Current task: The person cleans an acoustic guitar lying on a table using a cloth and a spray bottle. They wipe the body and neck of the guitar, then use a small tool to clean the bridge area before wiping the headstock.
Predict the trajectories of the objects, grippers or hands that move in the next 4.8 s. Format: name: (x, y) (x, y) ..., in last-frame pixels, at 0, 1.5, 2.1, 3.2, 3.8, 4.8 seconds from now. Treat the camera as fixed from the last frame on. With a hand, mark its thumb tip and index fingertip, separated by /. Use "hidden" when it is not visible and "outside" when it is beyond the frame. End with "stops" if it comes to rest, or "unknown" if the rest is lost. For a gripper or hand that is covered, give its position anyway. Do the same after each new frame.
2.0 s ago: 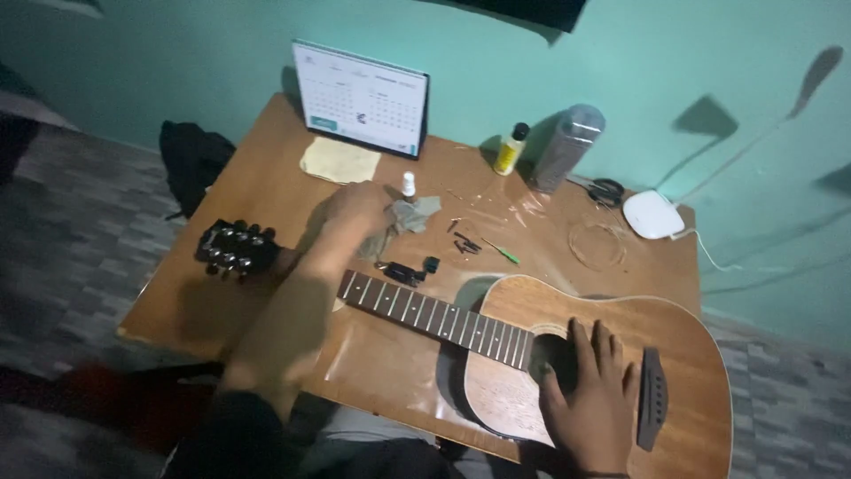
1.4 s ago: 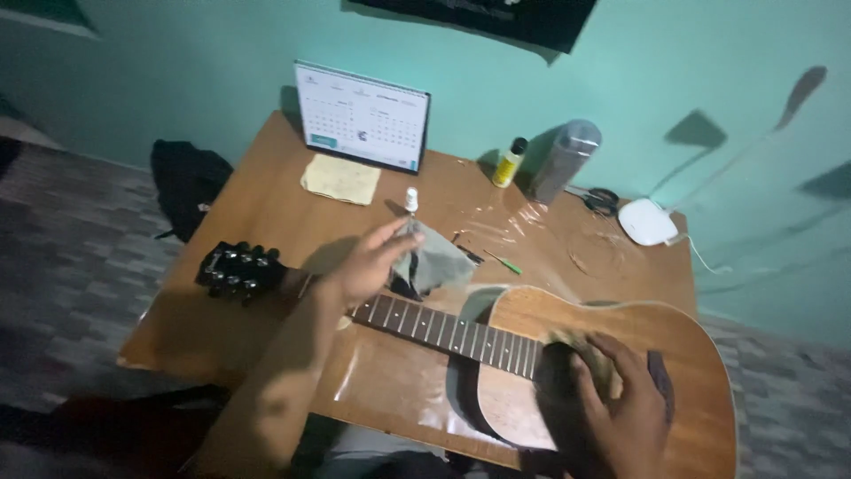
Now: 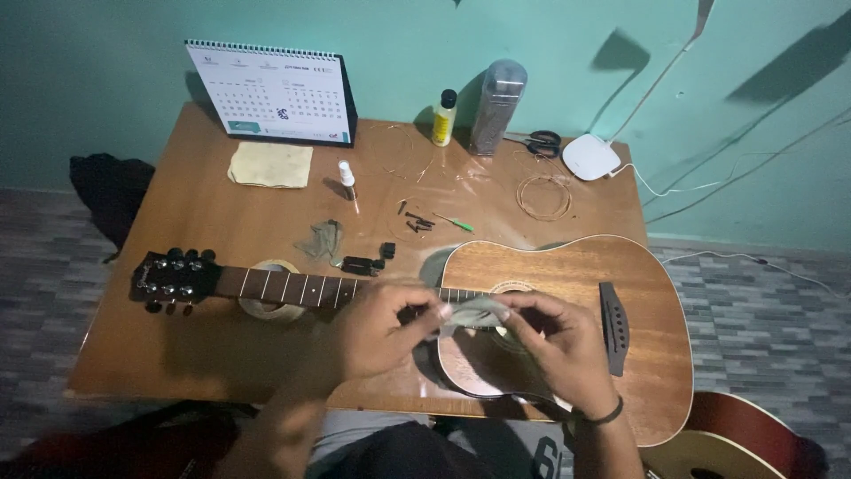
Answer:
light grey cloth: (475, 313) (557, 304) (515, 259) (522, 259) (570, 299) (450, 295)
left hand: (448, 310)/(445, 328) (412, 291)/(395, 291) (419, 297)/(396, 287) (415, 290)/(396, 282) (417, 292)/(395, 293) (411, 286)/(404, 290)
right hand: (502, 318)/(494, 303) (510, 328)/(540, 280) (468, 287)/(481, 237) (487, 286)/(491, 242) (518, 326)/(552, 278) (417, 311)/(444, 260)

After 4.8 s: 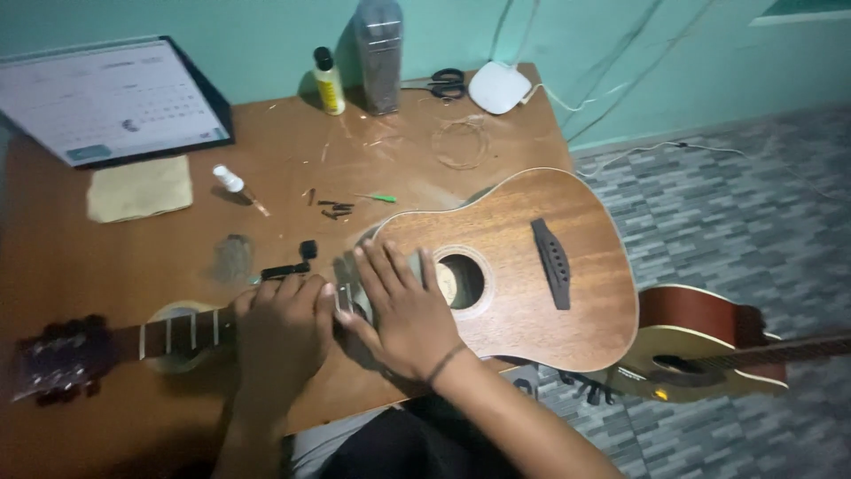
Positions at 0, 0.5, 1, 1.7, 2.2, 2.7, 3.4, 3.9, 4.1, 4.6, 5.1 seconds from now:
light grey cloth: (383, 279) (397, 281) (377, 256) (431, 248) (556, 270) (469, 357) (319, 368) stops
small spray bottle with white nozzle: (233, 184) (233, 184) (233, 184) (233, 184) (233, 184) (233, 184) (233, 184) (223, 175) (286, 211) (475, 315) (533, 311)
small clear plastic cap: hidden hidden hidden hidden hidden hidden hidden (210, 166) (260, 202) (299, 226) (231, 199)
left hand: (327, 291)/(323, 296) (323, 285)/(319, 298) (323, 288)/(320, 283) (324, 289)/(319, 294) (320, 284)/(318, 296) (362, 327)/(359, 315) (267, 262)/(240, 259) (230, 177)/(238, 185) (284, 232)/(293, 204) (298, 243)/(314, 227) (255, 201)/(216, 171)
right hand: (342, 316)/(357, 252) (357, 314)/(364, 257) (350, 291)/(353, 240) (407, 245)/(400, 207) (553, 263)/(564, 217) (471, 377)/(469, 363) (441, 399)/(437, 422) (479, 410)/(478, 406) (487, 350)/(489, 353) (458, 336)/(459, 324) (563, 301)/(520, 328)

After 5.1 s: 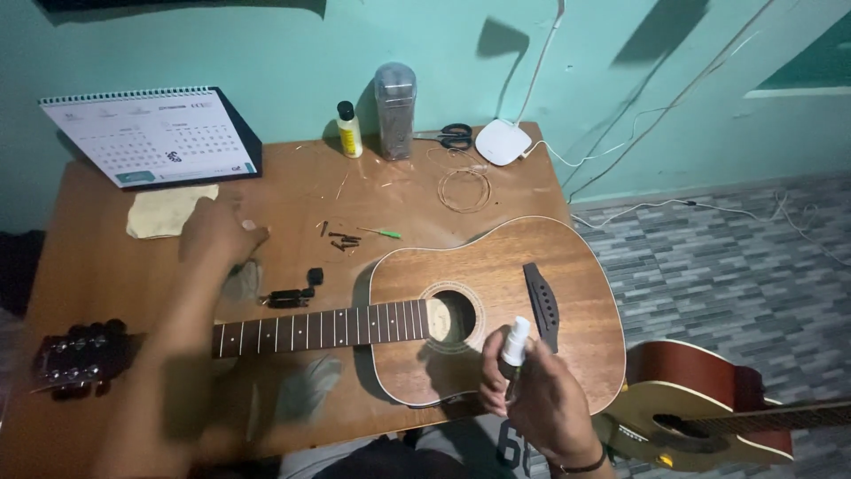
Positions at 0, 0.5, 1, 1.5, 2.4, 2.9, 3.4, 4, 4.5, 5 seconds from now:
small spray bottle with white nozzle: (513, 349) (529, 320) (502, 301) (553, 377) (642, 337) (555, 293) (607, 398) (631, 358) (406, 391) (338, 403)
left hand: (269, 229)/(238, 200) (346, 404)/(333, 370) (292, 384)/(273, 417) (333, 287)/(327, 288) (336, 284)/(333, 291) (336, 284)/(332, 293) (334, 284)/(330, 297) (331, 286)/(325, 292) (394, 418)/(392, 389) (304, 431)/(352, 415)
right hand: (535, 338)/(494, 361) (530, 309)/(518, 353) (497, 296)/(509, 337) (542, 365)/(545, 408) (642, 346)/(641, 328) (534, 275)/(545, 307) (599, 381)/(608, 424) (638, 350)/(633, 399) (438, 408)/(415, 361) (384, 450)/(367, 449)

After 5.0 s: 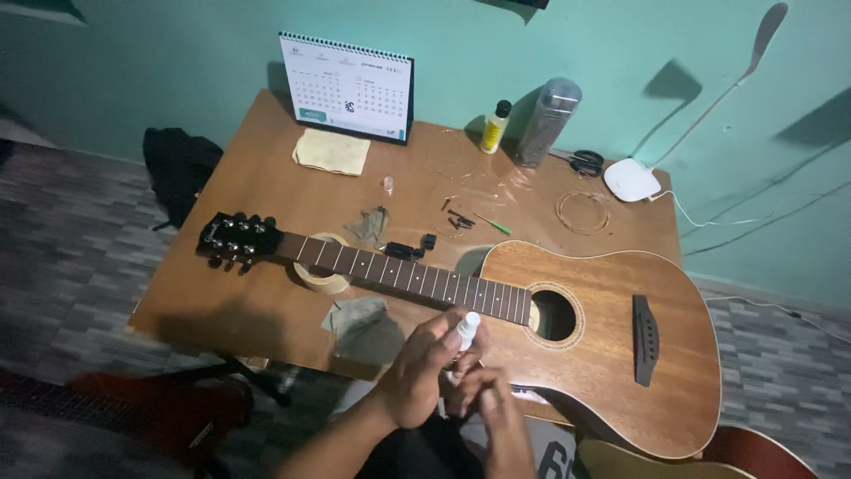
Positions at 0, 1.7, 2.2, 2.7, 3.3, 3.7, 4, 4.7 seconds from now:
small spray bottle with white nozzle: (464, 337) (270, 263) (195, 254) (224, 265) (461, 257) (419, 183) (415, 183) (412, 185)
left hand: (457, 337)/(483, 347) (279, 244)/(284, 278) (194, 232)/(220, 261) (228, 254)/(244, 278) (407, 275)/(407, 256) (362, 309)/(353, 315) (372, 307)/(360, 296) (365, 307)/(357, 299)

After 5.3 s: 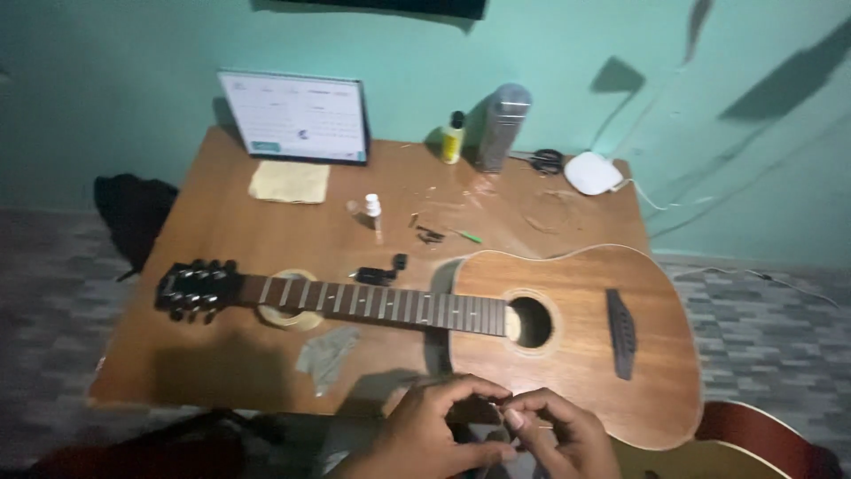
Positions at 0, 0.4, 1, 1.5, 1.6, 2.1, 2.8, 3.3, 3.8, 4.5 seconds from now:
olive grey cloth: (497, 432) (537, 437) (493, 371) (476, 276) (456, 302) (448, 301) (460, 293) (461, 324) (462, 309) (454, 285)
left hand: (507, 455)/(503, 397) (541, 439)/(532, 430) (492, 376)/(483, 369) (459, 306)/(469, 298) (444, 333)/(455, 326) (404, 276)/(399, 272) (412, 338)/(412, 292) (404, 337)/(410, 293) stops
right hand: (510, 415)/(508, 416) (549, 408)/(541, 416) (533, 356)/(524, 366) (522, 306)/(513, 304) (499, 336)/(493, 332) (417, 324)/(429, 284) (427, 314)/(453, 263) (418, 346)/(440, 283) (406, 342)/(440, 279) (419, 340)/(434, 284)

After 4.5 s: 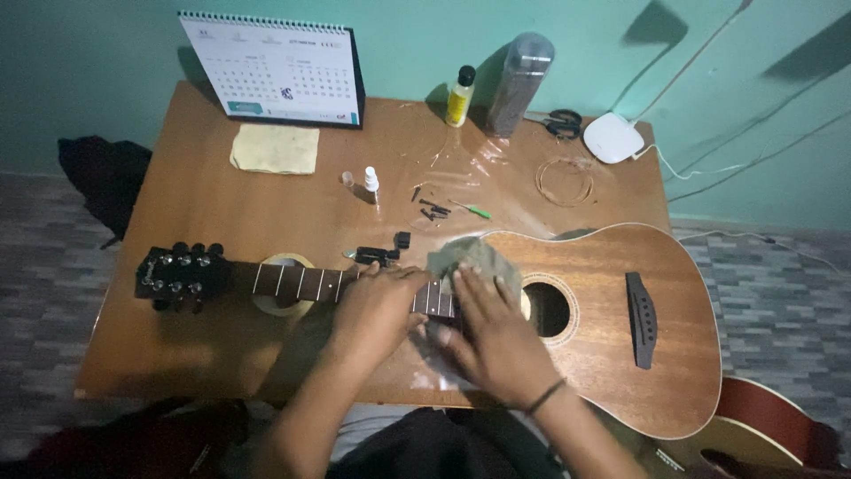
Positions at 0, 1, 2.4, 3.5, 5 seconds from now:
olive grey cloth: (475, 270) (493, 331) (556, 368) (618, 319) (529, 232)
right hand: (441, 334)/(456, 272) (475, 371)/(474, 334) (498, 422)/(532, 363) (541, 364)/(590, 315) (491, 283)/(488, 230)

